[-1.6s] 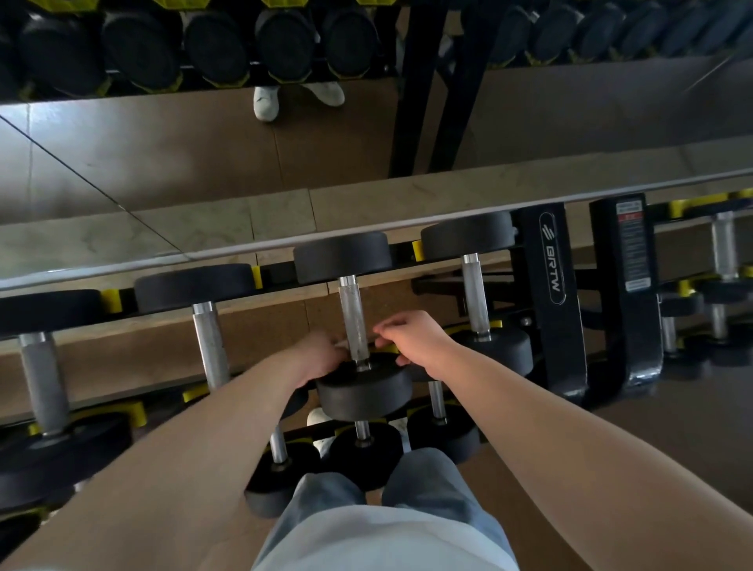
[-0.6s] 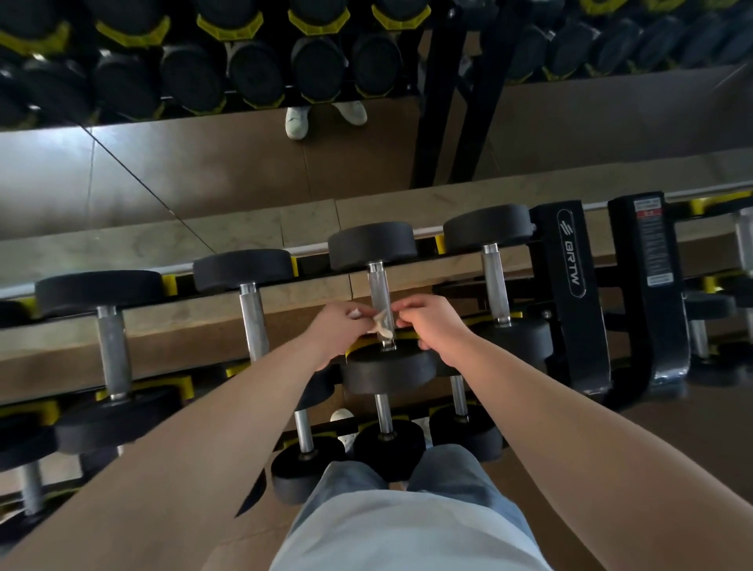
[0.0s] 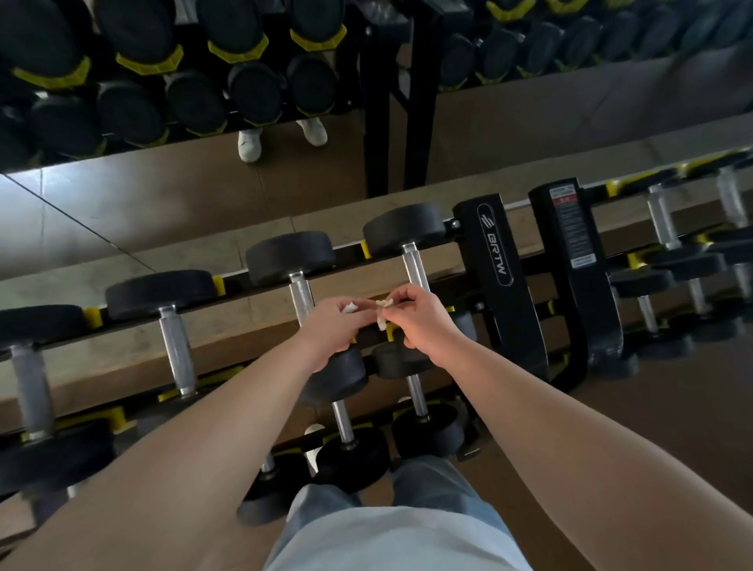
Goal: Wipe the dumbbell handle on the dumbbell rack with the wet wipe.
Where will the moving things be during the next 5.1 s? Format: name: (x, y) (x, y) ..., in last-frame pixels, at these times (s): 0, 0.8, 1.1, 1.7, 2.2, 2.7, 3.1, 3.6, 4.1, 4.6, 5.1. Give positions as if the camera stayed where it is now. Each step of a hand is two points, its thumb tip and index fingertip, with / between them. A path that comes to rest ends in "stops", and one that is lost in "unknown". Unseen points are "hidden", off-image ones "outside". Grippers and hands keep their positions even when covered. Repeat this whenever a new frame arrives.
white wet wipe: (349, 307) (397, 281) (401, 288) (400, 294) (396, 299) hidden hidden hidden hidden hidden hidden
small soiled wipe scrap: (384, 312) (425, 255) (435, 300) hidden hidden (420, 277) (415, 257) (415, 258) (415, 259) (415, 258) (425, 282)
left hand: (380, 309)/(380, 305) (424, 276)/(417, 271) (421, 286)/(422, 280) (416, 292)/(418, 284) (413, 298)/(413, 295) (405, 297)/(402, 300) (404, 305)/(404, 307) (406, 303)/(407, 306) (406, 299)/(409, 305) (407, 300)/(410, 306) (410, 293)/(411, 300)
right hand: (380, 308)/(386, 301) (427, 251)/(425, 245) (432, 298)/(431, 298) (438, 303)/(430, 305) (432, 289)/(431, 290) (419, 275)/(415, 276) (419, 252)/(415, 247) (408, 258)/(403, 260) (418, 262)/(415, 262) (416, 254)/(414, 252) (420, 276)/(422, 274)

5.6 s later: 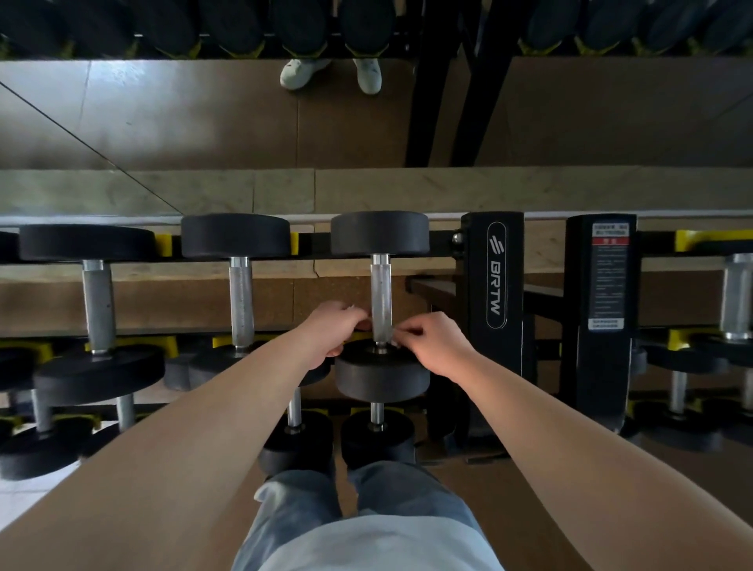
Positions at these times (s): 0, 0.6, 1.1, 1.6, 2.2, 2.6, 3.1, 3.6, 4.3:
small soiled wipe scrap: (392, 341) hidden hidden (394, 343) (363, 274) hidden hidden hidden (366, 306)
left hand: (369, 311)/(366, 315) (365, 313)/(364, 321) (357, 307)/(367, 316) (352, 328)/(371, 324) (360, 268)/(359, 261) (364, 328)/(367, 332) (369, 325)/(376, 330) (366, 323)/(377, 324) (368, 299)/(369, 303)
right hand: (393, 328)/(389, 329) (394, 331)/(383, 330) (392, 323)/(381, 320) (392, 339)/(391, 335) (409, 292)/(398, 286) (419, 303)/(409, 298) (420, 325)/(408, 322) (418, 320)/(408, 318) (418, 314)/(406, 314)

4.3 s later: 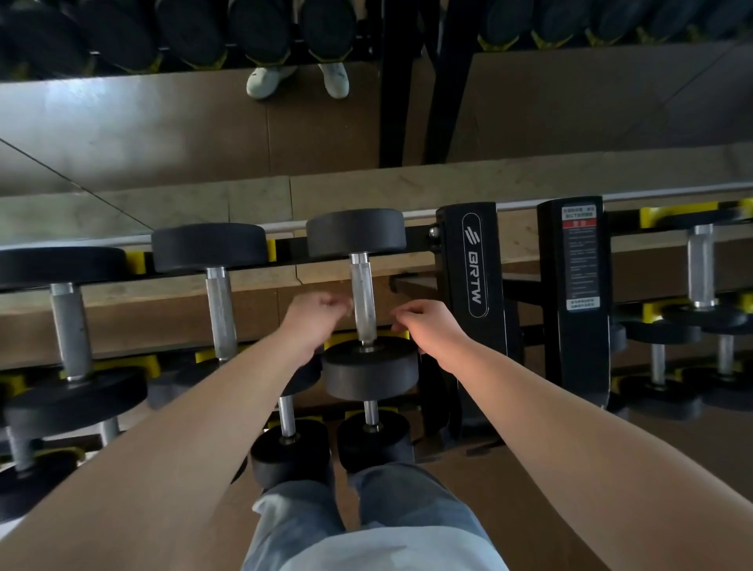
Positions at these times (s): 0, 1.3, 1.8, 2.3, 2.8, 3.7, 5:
white wet wipe: hidden (334, 277) (347, 323) (340, 338) (337, 299) (331, 265) (335, 320)
small soiled wipe scrap: (348, 306) (357, 278) (362, 312) (366, 346) hidden hidden hidden
left hand: (350, 299)/(351, 303) (359, 272)/(356, 274) (375, 328)/(372, 325) (366, 339)/(361, 338) (349, 302)/(350, 309) (345, 269)/(349, 268) (366, 321)/(360, 322)

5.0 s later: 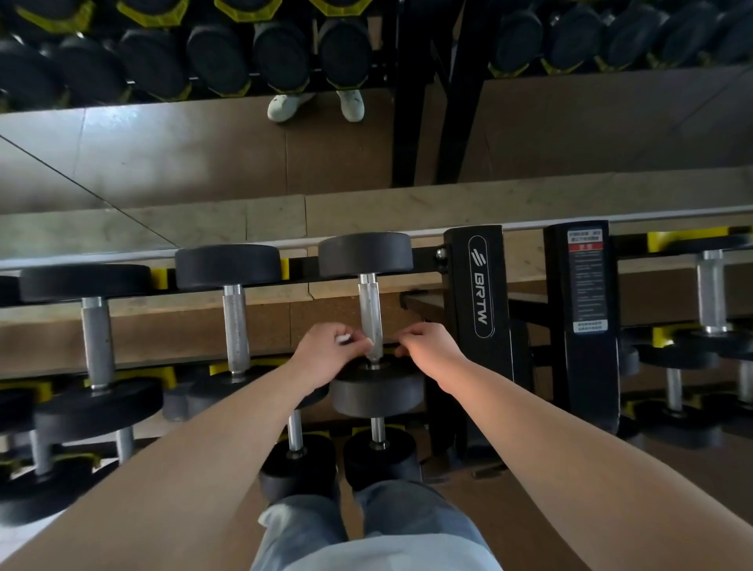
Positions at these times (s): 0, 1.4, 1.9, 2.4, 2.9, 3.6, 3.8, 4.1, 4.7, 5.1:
white wet wipe: (344, 338) (348, 321) (337, 326) (334, 330) (327, 355) (330, 389) (306, 408) (260, 472) outside (364, 556)
small soiled wipe scrap: hidden (376, 322) (379, 314) (376, 303) (382, 288) (392, 379) (367, 404) hidden hidden hidden
left hand: (373, 340)/(367, 340) (376, 316)/(375, 319) (358, 321)/(354, 322) (343, 334)/(351, 327) (335, 338)/(344, 335) (325, 378)/(345, 349) (301, 405)/(318, 368) (257, 466)/(273, 432) outside/(298, 559) outside/(355, 547)
right hand: (403, 332)/(393, 333) (376, 318)/(370, 316) (379, 317)/(382, 316) (378, 301)/(382, 306) (386, 286)/(383, 287) (376, 361)/(374, 368) (350, 383)/(336, 370) (288, 445)/(272, 448) outside/(310, 564) (389, 535)/(387, 526)

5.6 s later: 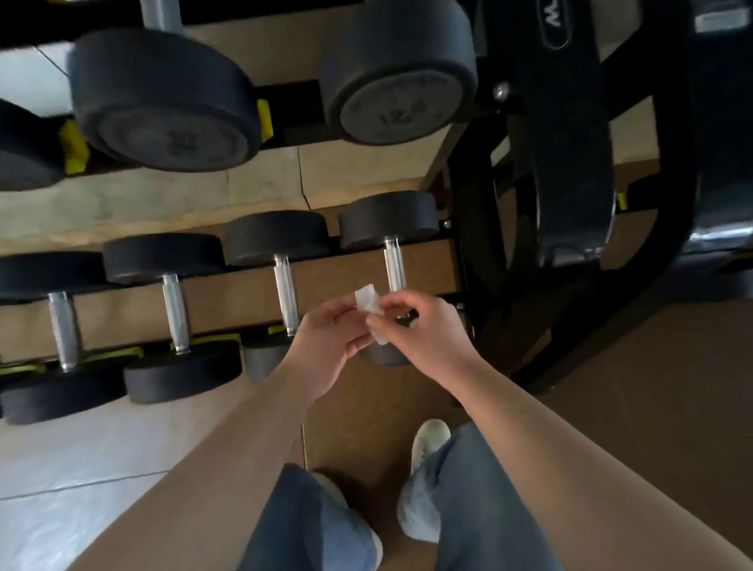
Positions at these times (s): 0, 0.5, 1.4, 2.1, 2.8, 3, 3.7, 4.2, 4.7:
white wet wipe: (371, 308) (366, 294) (350, 312) (333, 300) (344, 342) (345, 349) (366, 301) (353, 298) (365, 279)
small soiled wipe scrap: hidden hidden hidden hidden (431, 283) (417, 291) hidden hidden hidden
white wipe strip: hidden hidden hidden hidden (415, 277) (392, 290) (395, 271) (406, 282) (397, 292)
left hand: (375, 318)/(378, 306) (357, 300)/(362, 290) (366, 303)/(373, 295) (331, 302)/(318, 286) (360, 295)/(362, 295) (383, 306)/(384, 288) (362, 289)/(374, 272) (362, 289)/(361, 277) (366, 277)/(375, 265)
right hand: (371, 316)/(375, 301) (374, 286)/(371, 287) (372, 284)/(370, 277) (403, 262)/(396, 262) (442, 243)/(431, 242) (422, 248)/(410, 253) (404, 268)/(401, 253) (406, 290)/(406, 289) (397, 291)/(397, 289)

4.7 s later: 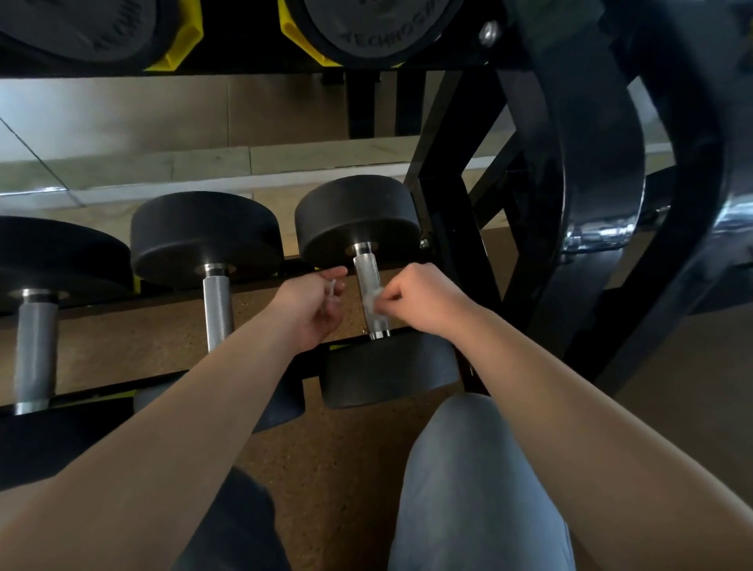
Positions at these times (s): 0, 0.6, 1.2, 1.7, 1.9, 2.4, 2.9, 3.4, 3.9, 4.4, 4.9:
white wipe strip: (375, 304) (387, 306) (378, 273) (363, 275) (363, 270) (362, 263) (371, 290) (363, 317) (363, 312) hidden hidden
left hand: (333, 287)/(345, 272) (342, 278)/(353, 270) (351, 284)/(370, 278) (350, 276)/(363, 273) (347, 275)/(359, 272) (347, 280)/(361, 275) (366, 283)/(368, 279) (364, 309)/(365, 312) (359, 314)/(371, 313) (362, 321)/(378, 317) (362, 310)/(380, 302)
right hand: (376, 302)/(374, 302) (388, 320)/(390, 323) (376, 280)/(375, 292) (363, 282)/(356, 283) (369, 267)/(358, 267) (370, 259)/(358, 258) (373, 291)/(364, 270) (408, 282)/(390, 275) (407, 286)/(389, 289) stops

